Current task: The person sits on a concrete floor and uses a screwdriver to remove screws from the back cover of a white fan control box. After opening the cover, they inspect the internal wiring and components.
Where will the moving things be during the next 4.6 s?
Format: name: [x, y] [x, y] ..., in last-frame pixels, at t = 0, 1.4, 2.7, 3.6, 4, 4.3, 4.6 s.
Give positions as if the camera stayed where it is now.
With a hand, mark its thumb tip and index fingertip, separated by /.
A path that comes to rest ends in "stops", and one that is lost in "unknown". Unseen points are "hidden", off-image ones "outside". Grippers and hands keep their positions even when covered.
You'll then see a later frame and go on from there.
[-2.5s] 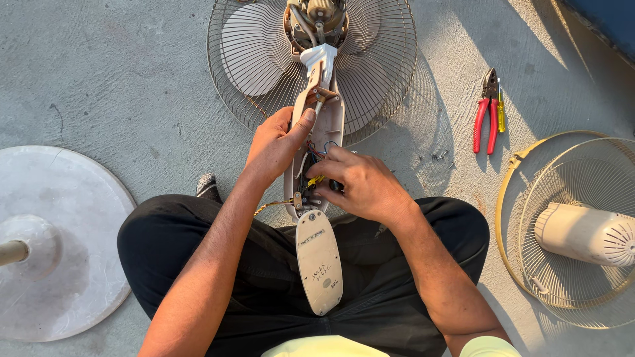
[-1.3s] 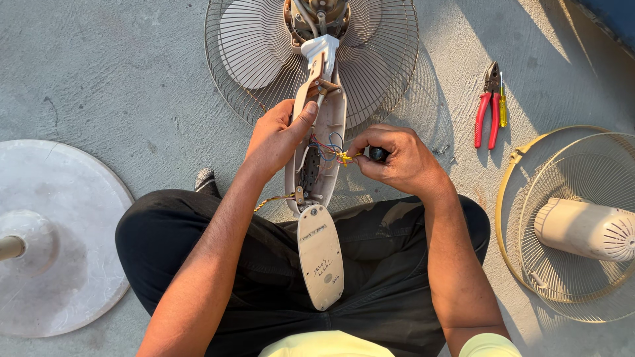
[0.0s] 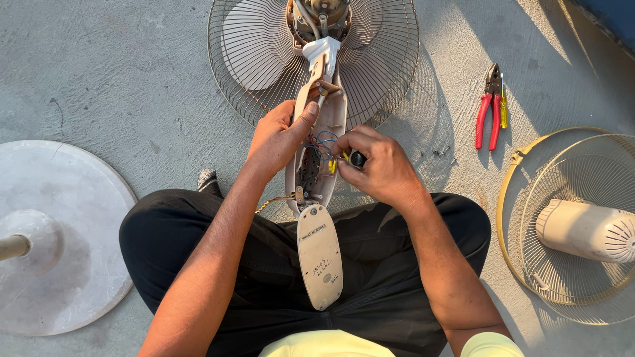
black-handled screwdriver: [357, 160] [371, 147] stops
right hand: [339, 163]/[337, 151] [348, 150]/[348, 141] [337, 148]/[335, 146] [343, 159]/[338, 139] [344, 159]/[339, 144] [346, 156]/[345, 145] [355, 150]/[351, 142]

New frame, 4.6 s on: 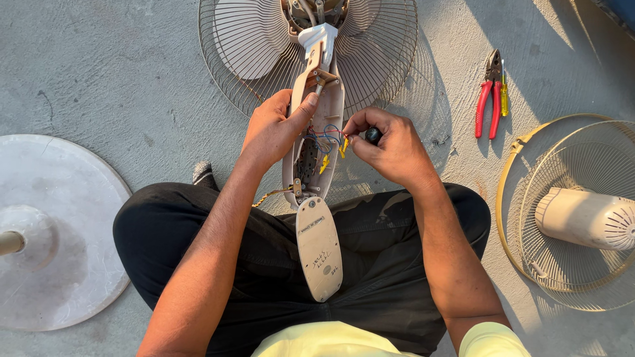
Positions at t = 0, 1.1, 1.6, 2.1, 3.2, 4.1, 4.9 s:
left hand: [312, 97]/[307, 109] [314, 98]/[306, 111] [305, 97]/[309, 105] [315, 106]/[310, 108] [307, 111]/[310, 107] [303, 100]/[307, 94] [304, 104]/[308, 93]
right hand: [354, 140]/[351, 132] [348, 142]/[348, 137] [354, 158]/[347, 144] [358, 145]/[356, 136] [353, 145]/[356, 137] stops

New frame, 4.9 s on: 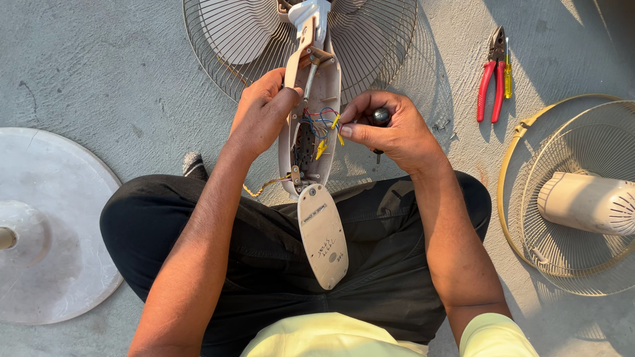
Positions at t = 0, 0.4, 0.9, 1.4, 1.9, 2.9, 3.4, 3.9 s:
black-handled screwdriver: [381, 124] [383, 122] [377, 129] [372, 126] [367, 125] [363, 128] [362, 132] [359, 135]
wire bundle with yellow taped ends: [326, 123] [328, 123] [329, 125] [327, 124] [326, 125] [323, 133] stops
left hand: [295, 91]/[300, 80] [295, 93]/[299, 79] [297, 94]/[301, 81] [298, 94]/[302, 80] [298, 95]/[301, 84] [307, 96]/[285, 55] [323, 124]/[325, 107] [316, 130]/[324, 100]
right hand: [344, 132]/[347, 122] [349, 125]/[353, 118] [348, 140]/[350, 134] [345, 130]/[344, 121] [342, 131]/[345, 125] [339, 138]/[338, 134] stops

